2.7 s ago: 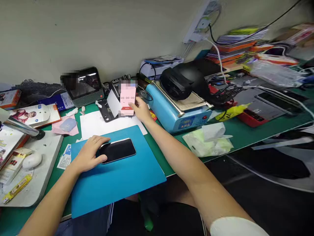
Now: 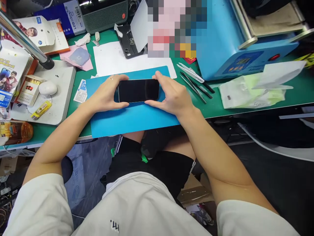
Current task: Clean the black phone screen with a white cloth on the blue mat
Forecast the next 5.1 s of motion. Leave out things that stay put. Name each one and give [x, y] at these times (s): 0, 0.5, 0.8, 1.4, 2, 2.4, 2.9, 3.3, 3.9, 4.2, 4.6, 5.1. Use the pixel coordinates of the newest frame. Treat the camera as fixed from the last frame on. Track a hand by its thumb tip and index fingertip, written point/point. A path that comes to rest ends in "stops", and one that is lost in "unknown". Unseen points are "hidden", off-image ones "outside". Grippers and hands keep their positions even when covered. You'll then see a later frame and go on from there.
black smartphone: [138, 90] [131, 93] [122, 94] [121, 89] [121, 91] [121, 88] [122, 86] [119, 86] [116, 83] [113, 81] [113, 78] [117, 86]
clear glass screen protector: hidden hidden hidden hidden hidden hidden hidden hidden hidden hidden [142, 63] [161, 83]
left hand: [130, 106]/[128, 79] [130, 111]/[132, 77] [131, 109]/[132, 78] [126, 108]/[123, 78] [127, 103]/[119, 81] [126, 110]/[123, 80] [126, 112]/[126, 74] [127, 108]/[125, 75] [123, 105]/[119, 67] [123, 99]/[117, 68] [119, 88]/[110, 68] [118, 89]/[110, 69]
right hand: [144, 104]/[149, 74] [136, 111]/[137, 80] [117, 119]/[115, 79] [119, 111]/[116, 80] [120, 107]/[111, 80] [119, 111]/[114, 78] [116, 112]/[113, 80] [117, 112]/[114, 82] [114, 103]/[106, 75] [116, 100]/[108, 67] [146, 74]/[154, 32] [195, 77]/[193, 60]

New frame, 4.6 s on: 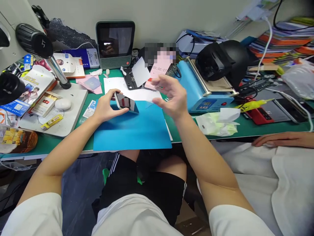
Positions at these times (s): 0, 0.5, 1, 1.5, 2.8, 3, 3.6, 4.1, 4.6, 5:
black smartphone: [126, 103] [130, 109] [131, 123] [137, 123] [139, 122] [139, 122] [139, 122] [139, 122] [135, 121] [133, 123]
clear glass screen protector: [150, 97] [161, 111] [151, 101] [136, 104] [135, 106] stops
left hand: [128, 110]/[122, 95] [129, 111]/[123, 96] [121, 132]/[114, 113] [125, 135]/[123, 117] [127, 135]/[122, 119] [127, 135]/[122, 119] [126, 132]/[120, 117] [125, 136]/[120, 116] [120, 130]/[119, 116] [119, 130]/[118, 116]
right hand: [151, 104]/[157, 80] [184, 110]/[181, 99] [168, 98]/[163, 88] [141, 114]/[140, 94] [139, 118]/[133, 100] [139, 116]/[133, 100] [143, 108]/[137, 97] [150, 113]/[148, 107] [147, 130]/[148, 119] [147, 129]/[147, 111]

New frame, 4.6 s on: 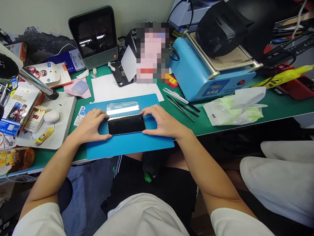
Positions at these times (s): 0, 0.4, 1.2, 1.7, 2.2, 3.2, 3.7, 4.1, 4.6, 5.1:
small white cleaning cloth: hidden hidden hidden hidden hidden [186, 102] [115, 124] [115, 119] [114, 124] [120, 127]
left hand: [112, 136]/[110, 120] [112, 136]/[109, 120] [112, 136]/[110, 121] [112, 136]/[110, 120] [113, 136]/[110, 120] [112, 136]/[110, 120] [115, 129]/[114, 123] [106, 121]/[105, 122] [110, 126]/[107, 126] [102, 124]/[110, 118]
right hand: [142, 132]/[141, 119] [140, 132]/[139, 110] [137, 130]/[136, 109] [139, 135]/[136, 112] [139, 133]/[136, 108] [184, 102]/[178, 102] [117, 124]/[110, 119] [121, 120]/[118, 112] [107, 131]/[115, 132] [120, 136]/[117, 126]

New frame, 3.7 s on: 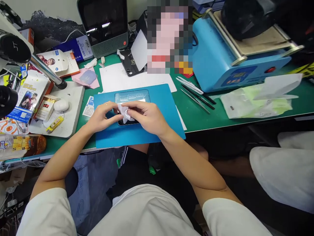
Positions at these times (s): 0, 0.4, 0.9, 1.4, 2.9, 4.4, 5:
left hand: [124, 118]/[123, 112] [116, 108]/[114, 110] [120, 113]/[116, 115] [110, 113]/[118, 108] [123, 128]/[125, 105] [121, 127]/[124, 103] [120, 126]/[124, 103]
right hand: [126, 112]/[119, 107] [131, 108]/[128, 100] [117, 119]/[124, 120] [128, 125]/[125, 116] [119, 138]/[123, 112] [114, 138]/[119, 113] [112, 135]/[118, 109]

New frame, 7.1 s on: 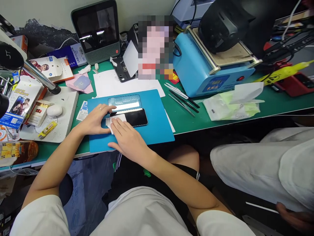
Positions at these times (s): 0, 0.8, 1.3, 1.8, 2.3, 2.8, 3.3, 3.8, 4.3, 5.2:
small white cleaning cloth: [114, 122] [144, 123] [143, 126] [137, 120] [142, 117] [137, 117] [145, 115] [136, 115] [140, 116] [128, 113]
right hand: [108, 142]/[110, 123] [144, 135]/[141, 122] [141, 134]/[138, 123] [140, 129]/[135, 122] [145, 124]/[140, 122] [142, 125]/[137, 126] [148, 121]/[143, 120] [138, 122]/[131, 117] [128, 138]/[135, 114] [110, 140]/[123, 113]

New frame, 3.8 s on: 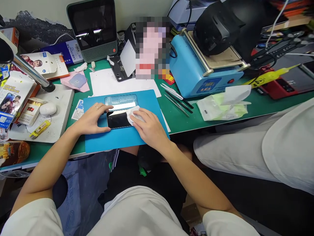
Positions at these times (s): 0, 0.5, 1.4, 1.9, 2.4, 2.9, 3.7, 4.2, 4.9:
small white cleaning cloth: [132, 115] [136, 116] [125, 113] [109, 117] [131, 120] [134, 122] [133, 117] [132, 114] [134, 114]
left hand: [112, 130]/[114, 109] [112, 130]/[114, 108] [106, 123]/[112, 110] [103, 118]/[108, 109] [111, 128]/[113, 111] stops
right hand: [134, 122]/[128, 117] [124, 138]/[132, 114] [107, 141]/[119, 113] [94, 147]/[104, 117] [119, 142]/[127, 119] [124, 144]/[134, 121] [126, 135]/[133, 116] [122, 138]/[129, 113] [123, 133]/[131, 110]

